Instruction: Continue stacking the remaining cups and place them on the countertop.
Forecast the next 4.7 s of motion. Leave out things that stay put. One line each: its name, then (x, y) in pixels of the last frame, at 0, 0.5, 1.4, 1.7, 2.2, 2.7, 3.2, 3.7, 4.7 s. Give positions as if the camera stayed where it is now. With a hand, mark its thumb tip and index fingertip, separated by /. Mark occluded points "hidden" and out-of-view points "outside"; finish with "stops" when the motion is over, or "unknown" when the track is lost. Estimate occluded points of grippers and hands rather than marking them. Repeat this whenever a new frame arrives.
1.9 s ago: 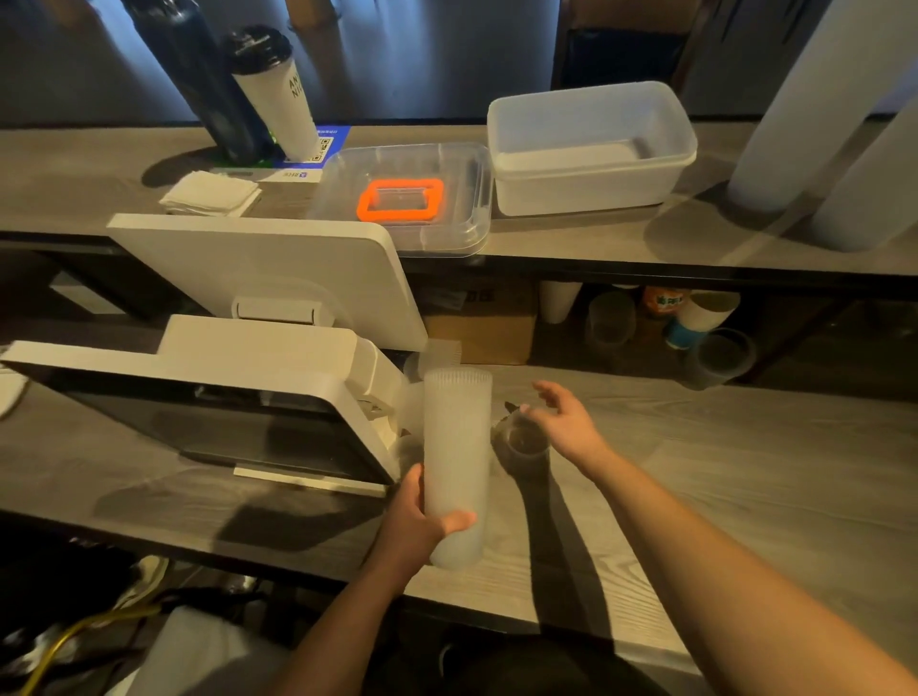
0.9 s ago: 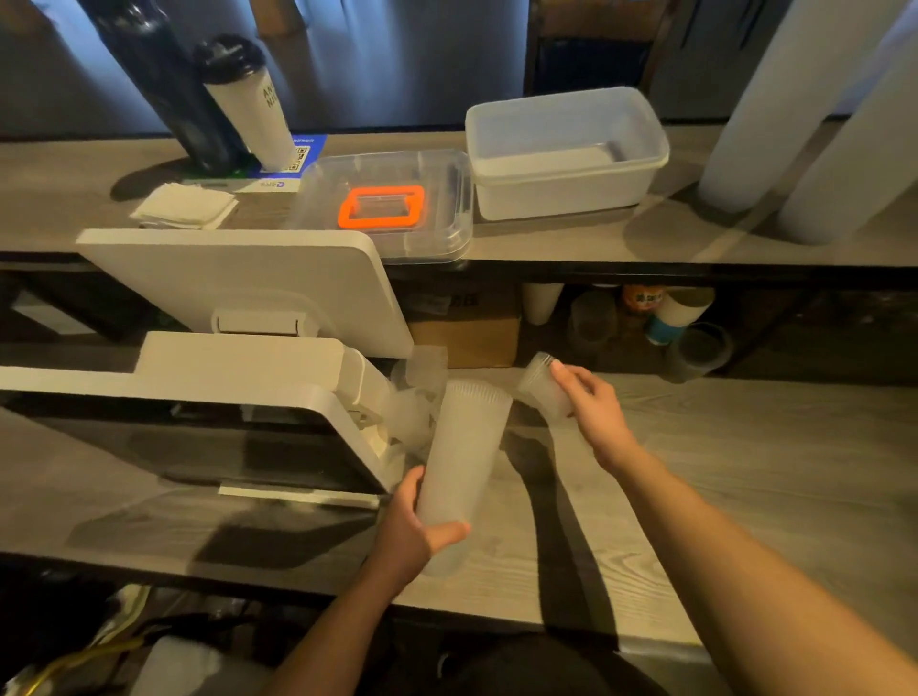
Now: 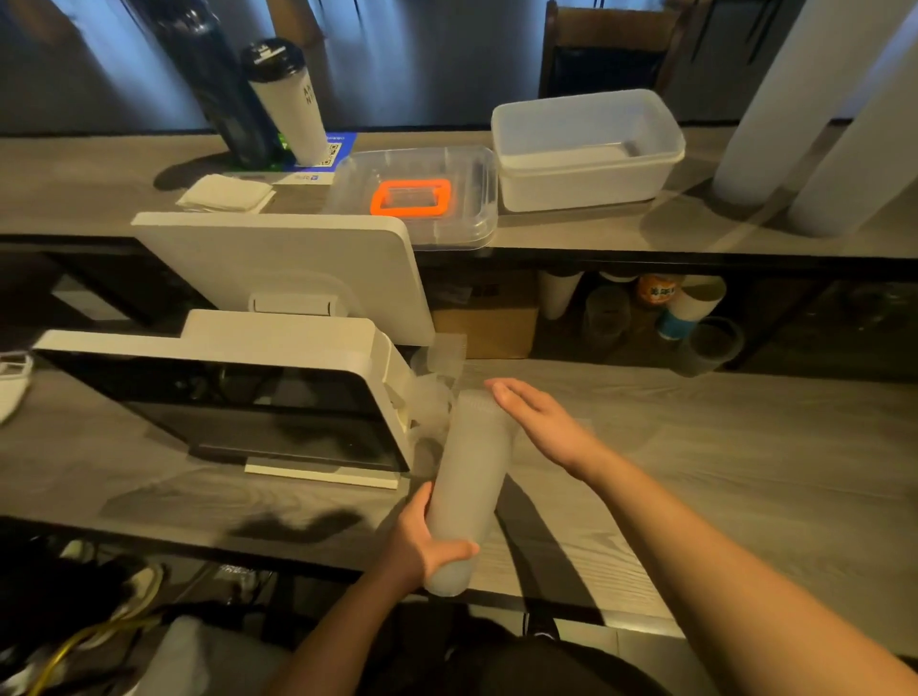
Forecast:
tall stack of ribbed translucent cups: (469, 488) (445, 488) (439, 459) (444, 462) (456, 486) (421, 540) (368, 544) (339, 544) (417, 514)
small clear plastic cup: (446, 354) (446, 354) (457, 351) (481, 343) (473, 388) hidden hidden hidden hidden
small clear plastic cup: (426, 456) (426, 456) (426, 456) (426, 456) (426, 456) (426, 456) (426, 456) (418, 459) (410, 424)
left hand: (482, 549)/(442, 484) (479, 541)/(429, 493) (469, 504)/(420, 464) (479, 517)/(425, 470) (471, 562)/(412, 495) (451, 609)/(399, 543) (405, 610)/(356, 552) (376, 608)/(330, 553) (424, 615)/(386, 537)
right hand: (489, 385)/(482, 381) (457, 376)/(478, 337) (448, 360)/(476, 319) (494, 319)/(486, 316) (463, 385)/(458, 367) (431, 413)/(430, 399) (427, 490)/(443, 431) (408, 480)/(421, 420) (419, 428)/(428, 389)

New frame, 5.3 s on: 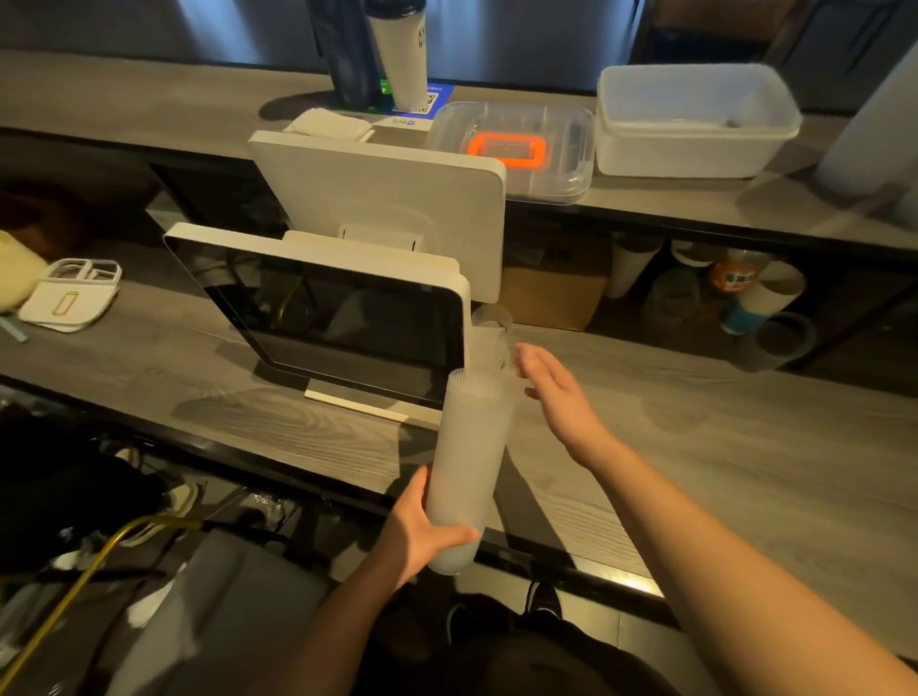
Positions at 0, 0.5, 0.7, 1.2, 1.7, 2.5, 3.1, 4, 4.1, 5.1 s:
tall stack of ribbed translucent cups: (468, 468) (433, 461) (419, 456) (414, 452) (433, 466) (486, 464) (481, 464) (486, 459) (488, 454) (527, 444)
small clear plastic cup: (488, 349) (488, 349) (492, 343) (492, 355) (536, 367) (520, 371) hidden hidden hidden hidden
small clear plastic cup: hidden hidden hidden hidden (521, 398) (521, 398) (521, 398) (542, 377) (553, 369) (565, 352)
left hand: (484, 537)/(447, 472) (463, 525)/(417, 469) (452, 518)/(402, 467) (438, 513)/(397, 468) (456, 531)/(408, 475) (480, 546)/(444, 473) (493, 539)/(455, 473) (504, 526)/(464, 467) (506, 521)/(466, 461) (535, 511)/(506, 452)
right hand: (519, 350)/(511, 343) (486, 371)/(515, 335) (479, 374)/(513, 328) (485, 374)/(501, 342) (533, 371)/(552, 350) (514, 368)/(504, 348) (527, 366)/(540, 354) (535, 382)/(554, 359) (550, 364)/(563, 354) (560, 348)/(558, 331)

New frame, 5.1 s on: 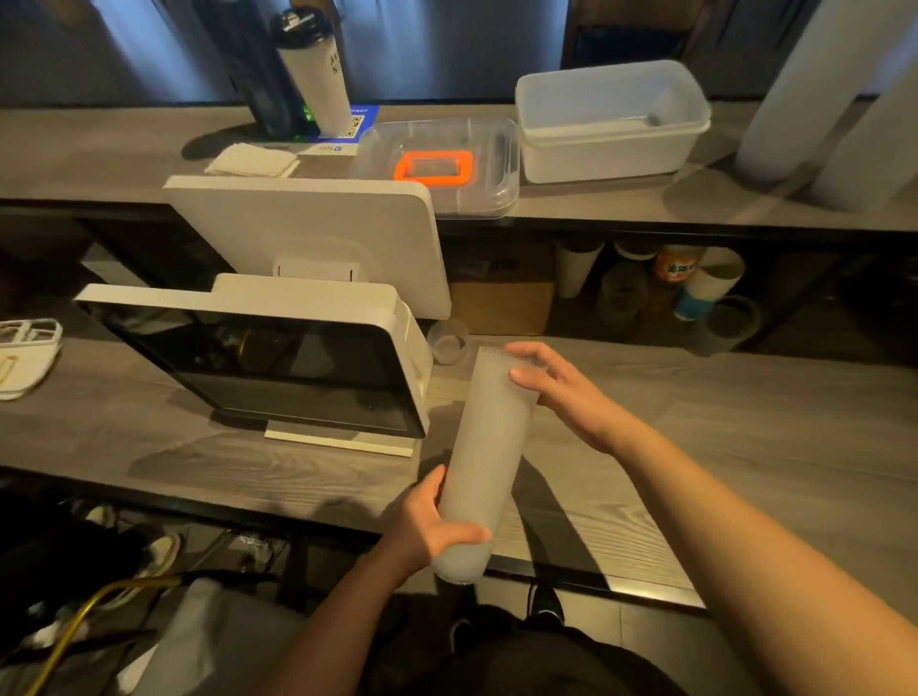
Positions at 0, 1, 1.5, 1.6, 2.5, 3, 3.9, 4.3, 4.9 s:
tall stack of ribbed translucent cups: (485, 465) (609, 415) (653, 400) (659, 397) (666, 406) (637, 415) (633, 421) (610, 396) (605, 369)
small clear plastic cup: (448, 342) (448, 342) (448, 342) (448, 342) (460, 339) (531, 348) (567, 340) hidden hidden
left hand: (496, 535)/(467, 474) (507, 390)/(448, 364) (483, 350)/(430, 350) (482, 348)/(430, 350) (481, 330)/(449, 348) (517, 342)/(519, 340) (579, 344)/(558, 331) (628, 389)/(598, 382) (640, 377)/(589, 361)
right hand: (498, 368)/(502, 347) (598, 413)/(612, 385) (645, 408)/(650, 378) (651, 408)/(655, 378) (657, 414)/(666, 380) (631, 442)/(623, 379) (619, 448)/(617, 379) (606, 405)/(603, 361) (707, 342)/(754, 340)

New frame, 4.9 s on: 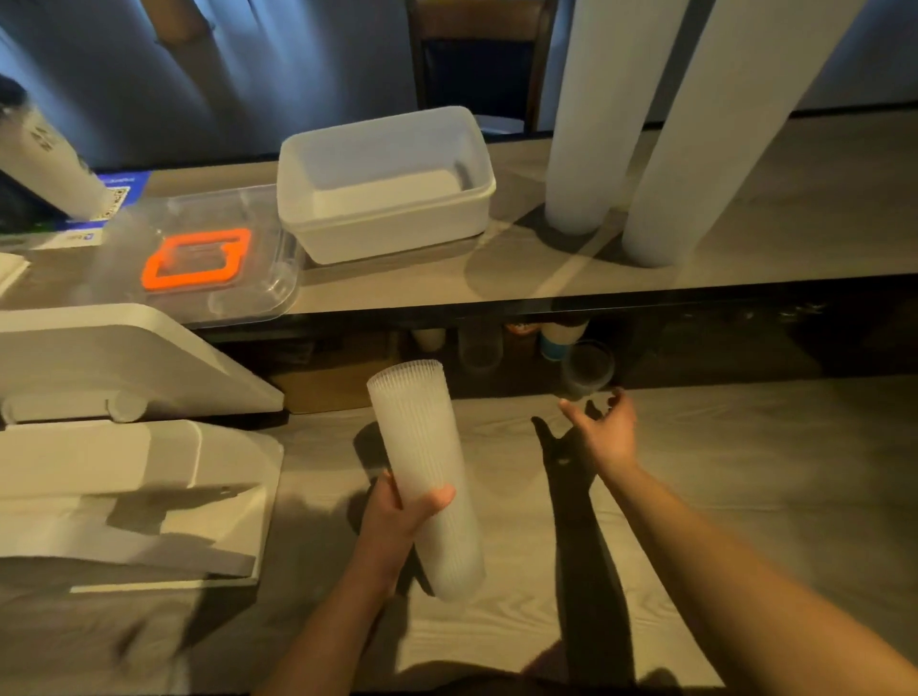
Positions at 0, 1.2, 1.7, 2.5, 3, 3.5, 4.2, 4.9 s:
tall stack of ribbed translucent cups: (429, 478) (402, 488) (399, 493) (405, 538) (388, 534) (360, 544) (359, 497) (341, 502)
small clear plastic cup: (587, 369) (520, 393) (504, 411) (474, 400) (442, 416) hidden hidden hidden
small clear plastic cup: (480, 346) (480, 346) (480, 346) (480, 346) (480, 346) (480, 346) (481, 344) (469, 374)
left hand: (454, 496)/(423, 458) (429, 509)/(398, 467) (428, 511)/(387, 470) (430, 558)/(403, 492) (402, 576)/(379, 504) (375, 560)/(358, 507) (379, 503)/(347, 468) (354, 513)/(335, 473)
right hand: (560, 401)/(612, 386) (507, 420)/(537, 380) (503, 418)/(525, 385) (481, 400)/(476, 358) (439, 420)/(436, 386) (469, 393)/(484, 386) (468, 370)/(494, 378) (461, 375)/(486, 383)

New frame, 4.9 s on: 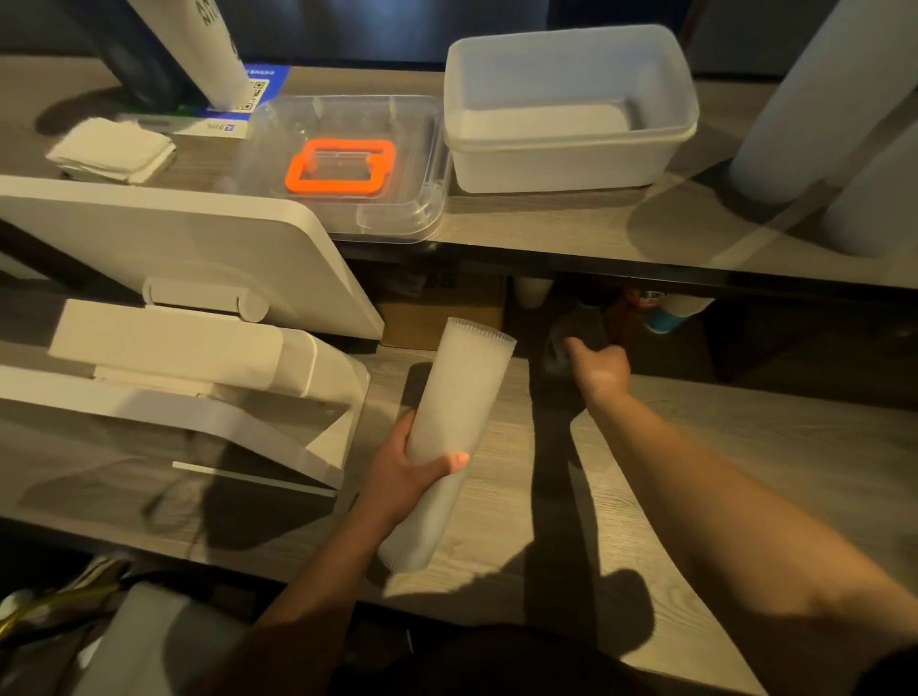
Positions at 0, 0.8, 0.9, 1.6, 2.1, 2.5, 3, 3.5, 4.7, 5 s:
tall stack of ribbed translucent cups: (446, 442) (446, 494) (441, 497) (474, 502) (463, 524) (457, 510) (452, 501) (492, 489) (519, 232) outside
small clear plastic cup: (574, 339) (578, 426) (587, 419) (567, 400) (536, 428) hidden hidden hidden hidden hidden
small clear plastic cup: (565, 356) (573, 456) (572, 471) (572, 471) (572, 471) (569, 440) (573, 406) (579, 388) hidden hidden
left hand: (466, 455)/(436, 411) (472, 510)/(443, 457) (467, 514)/(438, 459) (483, 544)/(454, 467) (484, 553)/(451, 478) (481, 533)/(445, 469) (468, 521)/(432, 461) (492, 531)/(462, 454) (537, 264)/(472, 199) (571, 1)/outside
right hand: (568, 339)/(588, 352) (557, 427)/(600, 385) (573, 408)/(618, 377) (563, 410)/(569, 362) (556, 414)/(530, 396) (553, 466)/(594, 401) (574, 393)/(571, 391) (583, 385)/(577, 357) (518, 313)/(528, 230) (549, 85)/outside

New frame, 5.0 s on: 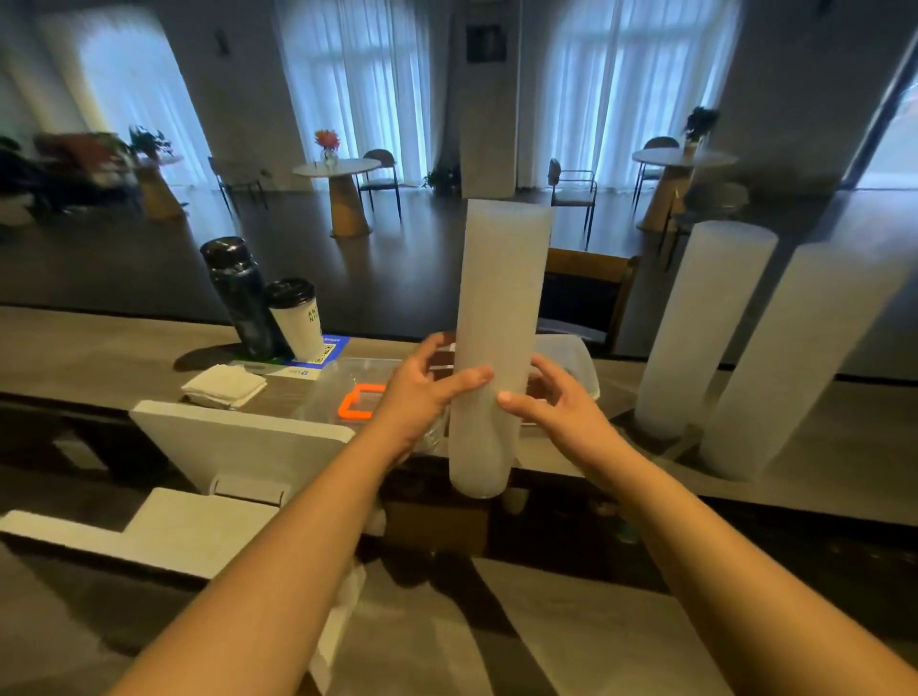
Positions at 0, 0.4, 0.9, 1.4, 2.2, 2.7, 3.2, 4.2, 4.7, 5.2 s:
tall stack of ribbed translucent cups: (495, 347) (493, 251) (478, 281) (473, 288) stops
tall stack of ribbed translucent cups: (700, 330) (700, 330) (700, 330) (700, 330) (700, 330) (700, 330) (699, 320) (609, 237) (535, 283) (527, 286)
left hand: (498, 367)/(465, 337) (488, 276)/(467, 250) (474, 300)/(462, 274) (469, 311)/(454, 286) (568, 338)/(552, 322) (676, 356)/(649, 319) (681, 345)/(654, 311) (594, 279)/(571, 260) (532, 306)/(510, 297) (526, 311)/(505, 295)
right hand: (494, 389)/(505, 349) (490, 292)/(504, 260) (478, 310)/(491, 286) (473, 320)/(493, 295) (585, 351)/(617, 316) (660, 385)/(717, 360) (677, 363)/(736, 353) (591, 285)/(634, 247) (537, 311)/(553, 279) (537, 309)/(544, 282)

